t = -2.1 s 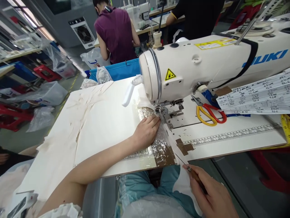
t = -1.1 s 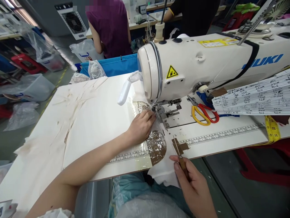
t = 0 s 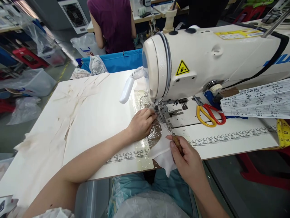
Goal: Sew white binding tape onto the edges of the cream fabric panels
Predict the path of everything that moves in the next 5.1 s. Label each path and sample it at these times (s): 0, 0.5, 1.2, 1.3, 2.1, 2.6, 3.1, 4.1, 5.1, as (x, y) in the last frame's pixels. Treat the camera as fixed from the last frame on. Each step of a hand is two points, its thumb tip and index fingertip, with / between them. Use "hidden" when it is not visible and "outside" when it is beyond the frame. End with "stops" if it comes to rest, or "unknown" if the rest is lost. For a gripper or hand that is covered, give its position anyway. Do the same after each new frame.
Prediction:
cream fabric panel: (163, 144) (160, 139) (151, 131) (152, 129) (149, 124) (136, 107) (136, 107) (136, 107) (138, 109)
wooden-handled awl: (175, 139) (171, 133) (147, 153) (142, 159) (203, 147) (192, 135) stops
red and yellow scissors: (208, 113) (208, 113) (208, 113) (208, 113) (208, 113) (205, 113) (231, 162) (219, 169) (208, 129)
white binding tape: (175, 152) (175, 152) (175, 152) (175, 152) (175, 152) (175, 152) (175, 152) (173, 150) (173, 142)
left hand: (151, 121)/(158, 116) (153, 123)/(158, 118) (156, 121)/(158, 117) (157, 117)/(155, 118) (158, 132)/(156, 133) (156, 156)/(153, 155) (169, 159)/(168, 163) (182, 159)/(187, 165) (136, 110)/(136, 110)
right hand: (172, 142)/(166, 138) (169, 137)/(164, 133) (152, 152)/(142, 144) (146, 156)/(137, 147) (192, 139)/(193, 129) (209, 119)/(211, 113) (221, 166)/(230, 160) (207, 179)/(220, 172) (180, 147)/(182, 139)

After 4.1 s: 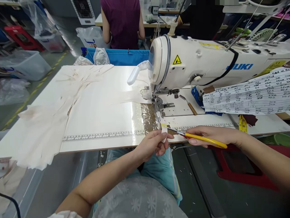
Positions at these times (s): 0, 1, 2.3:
cream fabric panel: (136, 95) (138, 96) (117, 93)
red and yellow scissors: (195, 137) (191, 115) (191, 115)
left hand: (171, 131)/(173, 139) (137, 96)/(137, 97) (113, 85)/(111, 87)
right hand: (186, 144)/(196, 144) (170, 127)/(172, 124) (126, 119)/(123, 116)

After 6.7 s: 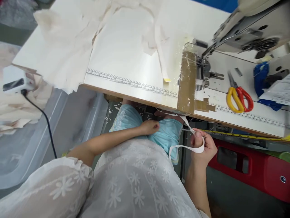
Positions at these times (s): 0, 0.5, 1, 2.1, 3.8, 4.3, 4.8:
wooden-handled awl: (203, 137) (203, 143) (194, 145) (244, 177) hidden hidden hidden
white binding tape: (193, 142) (196, 131) (192, 131) (204, 140) (214, 130) (231, 136) (258, 133)
left hand: (159, 128)/(161, 129) (173, 120)/(173, 122) (167, 117)/(170, 115) (166, 110)/(166, 111) (163, 121)/(162, 118) (164, 121)/(163, 117) (156, 120)/(159, 120)
right hand: (196, 132)/(193, 130) (195, 136)/(198, 135) (184, 140)/(191, 135) (225, 167)/(232, 165) unknown

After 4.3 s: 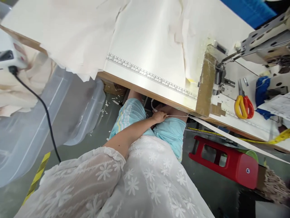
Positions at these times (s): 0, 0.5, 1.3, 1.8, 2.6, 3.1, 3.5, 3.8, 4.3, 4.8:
wooden-handled awl: hidden hidden (281, 94) (269, 87) (249, 89) (244, 94) (240, 92) (244, 94) (269, 100) (270, 103)
white binding tape: (231, 138) (260, 137) (244, 105) (239, 100) (229, 102) (236, 94) (234, 89) (241, 87) (255, 96) (254, 96)
left hand: (168, 119)/(167, 116) (164, 118)/(166, 119) (264, 90)/(246, 91) (257, 83)/(241, 84) (250, 84)/(236, 86) (270, 65)/(242, 70) (268, 54)/(242, 60) (279, 57)/(248, 64) (271, 95)/(242, 98) (265, 101)/(238, 104)

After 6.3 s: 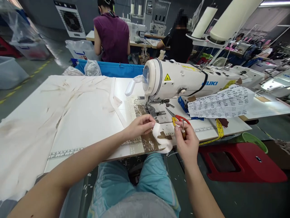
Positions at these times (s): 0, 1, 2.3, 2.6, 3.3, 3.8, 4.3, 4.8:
wooden-handled awl: (183, 130) (179, 138) (231, 184) (217, 173) (158, 128) (156, 120) stops
white binding tape: (161, 138) (171, 136) (196, 176) (187, 166) (161, 142) (160, 139) stops
left hand: (159, 125)/(154, 127) (169, 136)/(165, 140) (154, 144)/(149, 153) (153, 150)/(152, 150) (144, 177)/(147, 172) (143, 142)/(146, 141) (150, 129)/(149, 125) (151, 129)/(149, 127)
right hand: (173, 127)/(173, 123) (169, 137)/(171, 136) (211, 173)/(211, 173) (198, 164)/(198, 164) (158, 130)/(159, 132) (156, 122)/(157, 125) (155, 121)/(156, 123) (154, 120)/(156, 120)

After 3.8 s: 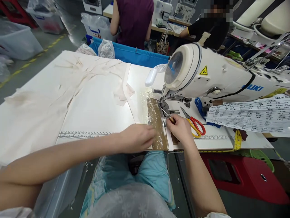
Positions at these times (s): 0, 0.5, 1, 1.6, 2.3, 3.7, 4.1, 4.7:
cream fabric panel: (125, 91) (125, 91) (125, 91) (125, 91) (125, 91) (128, 96) (125, 96) (116, 103)
wooden-handled awl: (170, 118) (168, 117) (169, 116) (173, 126) (169, 121) (185, 122) stops
left hand: (154, 139)/(157, 139) (162, 126)/(160, 121) (162, 126)/(159, 123) (163, 127)/(160, 123) (163, 127)/(160, 123) (134, 101)/(136, 97) (128, 97)/(129, 99) (121, 102)/(123, 102)
right hand: (168, 120)/(170, 124) (167, 119)/(168, 121) (167, 118)/(168, 118) (174, 126)/(172, 125) (170, 125)/(169, 121) (186, 100)/(188, 102) (186, 106)/(186, 111) (139, 103)/(139, 108)

